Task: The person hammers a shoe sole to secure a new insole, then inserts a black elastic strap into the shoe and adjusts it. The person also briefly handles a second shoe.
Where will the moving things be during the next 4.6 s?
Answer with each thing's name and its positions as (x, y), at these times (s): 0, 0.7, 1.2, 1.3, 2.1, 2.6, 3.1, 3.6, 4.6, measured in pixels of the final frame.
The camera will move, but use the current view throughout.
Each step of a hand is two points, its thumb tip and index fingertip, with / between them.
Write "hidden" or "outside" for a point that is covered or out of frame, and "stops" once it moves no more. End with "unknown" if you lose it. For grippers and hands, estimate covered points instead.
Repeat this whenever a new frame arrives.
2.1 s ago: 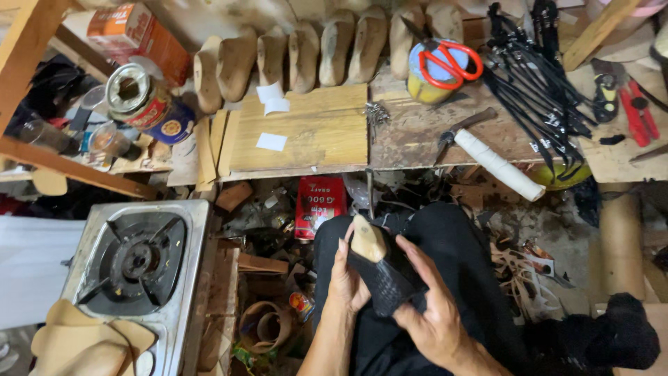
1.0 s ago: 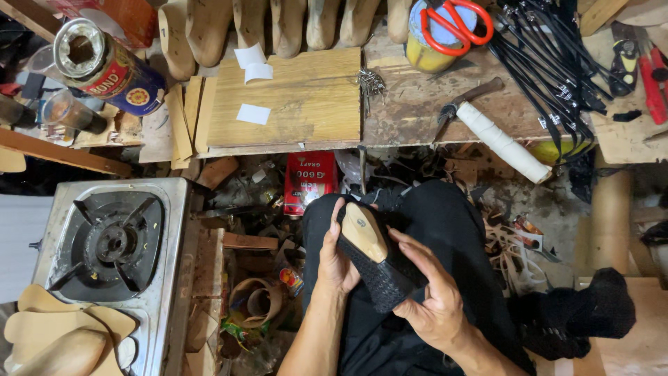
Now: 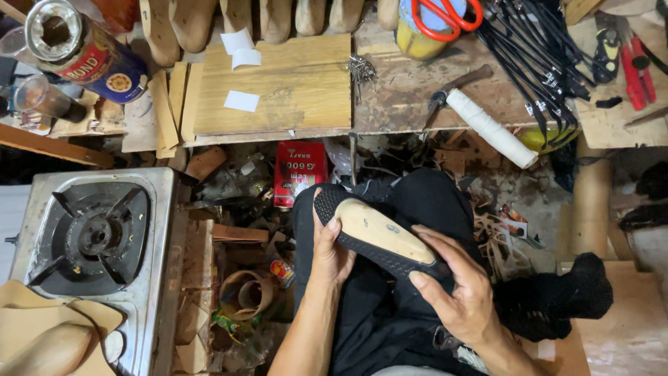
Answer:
black knit shoe on a wooden last: (380, 234) (376, 245) (361, 253) (365, 251) (374, 240) (377, 239) (383, 231) (382, 230) (378, 232)
left hand: (336, 222)/(321, 188) (321, 221)/(321, 189) (295, 216)/(328, 189) (297, 215)/(332, 190) (308, 212)/(343, 195) (302, 213)/(342, 194) (308, 213)/(341, 192) (307, 213)/(343, 193) (302, 214)/(341, 192)
right hand: (416, 277)/(425, 234) (431, 287)/(440, 264) (406, 313)/(415, 287) (410, 309)/(418, 283) (428, 289)/(433, 260) (434, 285)/(439, 258) (443, 268)/(446, 241) (441, 268)/(445, 240) (437, 271)/(442, 244)

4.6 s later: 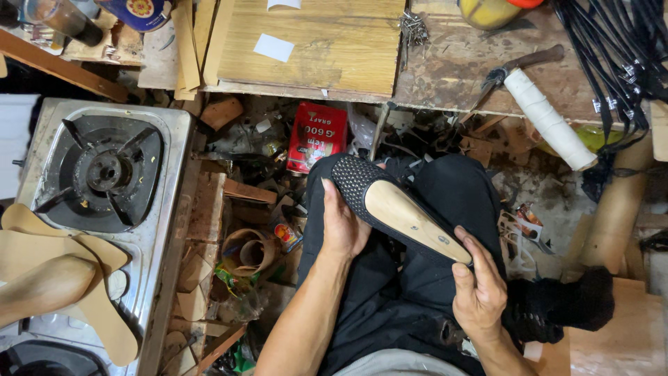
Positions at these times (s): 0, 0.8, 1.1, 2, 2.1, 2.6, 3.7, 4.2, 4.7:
black knit shoe on a wooden last: (401, 213) (411, 207) (373, 227) (371, 233) (375, 237) (388, 247) (363, 231) (403, 260) (382, 243)
left hand: (323, 181)/(368, 164) (357, 176)/(372, 159) (323, 182)/(376, 182) (329, 178)/(389, 194) (336, 183)/(387, 190) (356, 189)/(393, 192) (311, 195)/(367, 189) (350, 211)/(396, 208) (319, 208)/(377, 200)
right hand: (457, 262)/(467, 236) (450, 258)/(464, 237) (411, 300)/(423, 266) (407, 268)/(401, 251) (413, 245)/(401, 228) (405, 231)/(382, 221) (398, 296)/(409, 261) (403, 291)/(427, 255) (412, 325)/(431, 265)

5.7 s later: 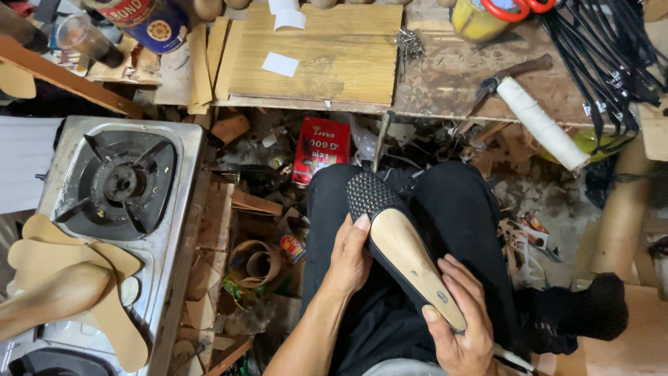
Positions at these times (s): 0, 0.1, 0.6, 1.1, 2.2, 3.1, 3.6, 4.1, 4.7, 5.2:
black knit shoe on a wooden last: (405, 253) (404, 254) (383, 249) (400, 241) (432, 250) (431, 249) (436, 279) (428, 266) (413, 209) (415, 210)
metal pincers with white-wrapped handles: (505, 357) (505, 357) (505, 357) (505, 357) (505, 357) (505, 357) (505, 357) (505, 357) (496, 345) (456, 315)
left hand: (364, 219)/(378, 201) (362, 220)/(376, 200) (338, 216)/(364, 208) (346, 222)/(370, 214) (331, 221)/(366, 191) (327, 226)/(362, 202) (391, 307)/(394, 243) (436, 274)/(414, 210) (398, 228)/(399, 196) (398, 220)/(400, 205)
right hand: (429, 305)/(449, 275) (427, 305)/(449, 276) (406, 307)/(432, 265) (434, 291)/(458, 273) (501, 254)/(476, 242) (512, 247)/(480, 237) (472, 262)/(469, 227) (464, 327)/(469, 294) (473, 362)/(472, 324) (445, 326)/(437, 318)

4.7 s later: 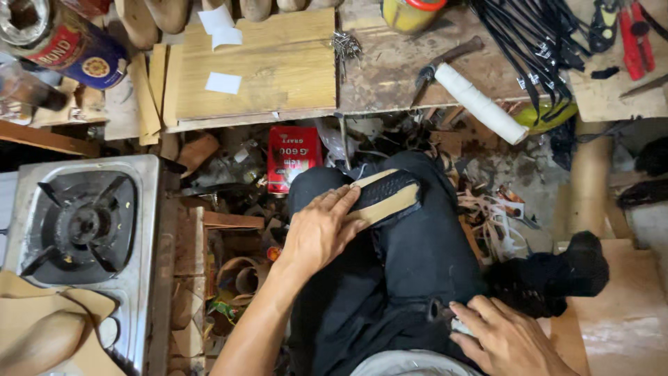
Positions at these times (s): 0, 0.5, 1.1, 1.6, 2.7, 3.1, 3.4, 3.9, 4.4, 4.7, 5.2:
metal pincers with white-wrapped handles: (455, 322) (418, 298) (410, 275) (400, 261) (397, 245) (395, 236) (407, 227) (425, 218) (419, 215) (412, 214) (416, 231)
left hand: (362, 223)/(358, 192) (362, 215)/(361, 201) (356, 235)/(344, 200) (363, 251)/(356, 220) (359, 243)/(351, 213) (372, 218)/(374, 193) (379, 218)/(380, 192) (388, 211)/(391, 184) (377, 208)/(387, 173) (379, 211)/(382, 173) (369, 228)/(362, 179)
right hand: (457, 340)/(451, 304) (427, 310)/(420, 303) (401, 279)/(390, 257) (402, 271)/(390, 247) (395, 250)/(392, 231) (403, 247)/(398, 224) (417, 238)/(415, 219) (435, 229)/(433, 212) (423, 219)/(433, 216) (418, 217)/(427, 218) (407, 230)/(407, 223)

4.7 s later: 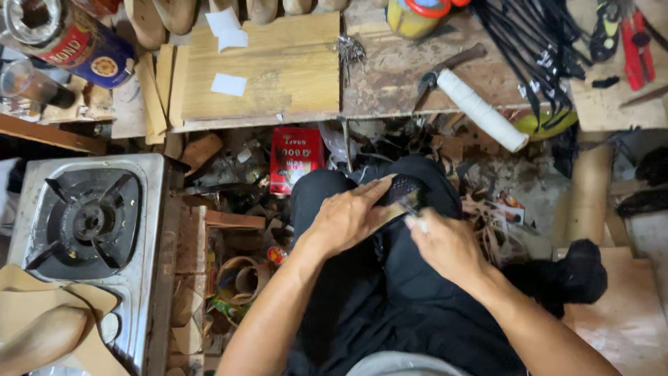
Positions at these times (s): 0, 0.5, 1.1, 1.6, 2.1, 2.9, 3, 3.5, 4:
black knit shoe on a wooden last: (382, 203) (376, 205) (412, 181) (380, 196) (384, 198) (387, 195) (388, 195) (393, 194) (393, 192)
metal pincers with white-wrapped handles: (412, 218) (416, 235) (412, 284) (393, 266) (391, 249) (388, 245) (399, 256) (416, 227) (423, 231)
left hand: (380, 214)/(383, 176) (369, 231)/(364, 182) (413, 183)/(417, 143) (349, 238)/(345, 208) (354, 243)/(358, 217) (369, 223)/(370, 193) (370, 226)/(373, 194) (367, 229)/(373, 192) (381, 214)/(378, 175)
right hand: (418, 221)/(428, 222) (407, 233)/(407, 226) (403, 285)/(406, 298) (391, 271)/(383, 269) (390, 259)/(388, 242) (391, 259)/(390, 239) (394, 254)/(388, 241) (423, 243)/(419, 212) (424, 244)/(420, 220)

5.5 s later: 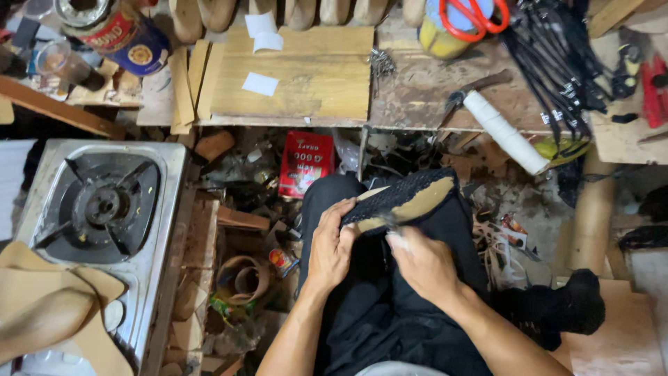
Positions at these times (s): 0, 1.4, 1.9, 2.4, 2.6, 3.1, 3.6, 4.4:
black knit shoe on a wooden last: (399, 203) (413, 282) (410, 280) (412, 277) (415, 280) (405, 282) (408, 285) (405, 288)
metal pincers with white-wrapped handles: (397, 234) (443, 267) (441, 257) (457, 268) (455, 258) (427, 267) (432, 261) (420, 268)
left hand: (349, 227)/(351, 205) (412, 248)/(412, 204) (413, 261)/(413, 204) (421, 253)/(417, 199) (424, 254)/(424, 200) (408, 245)/(411, 204) (410, 254)/(418, 212) (399, 249)/(408, 229)
right hand: (400, 242)/(406, 243) (455, 288)/(442, 251) (462, 280)/(442, 232) (458, 283)/(454, 248) (463, 277)/(455, 234) (429, 280)/(429, 243) (443, 280)/(437, 237) (428, 292)/(431, 250)

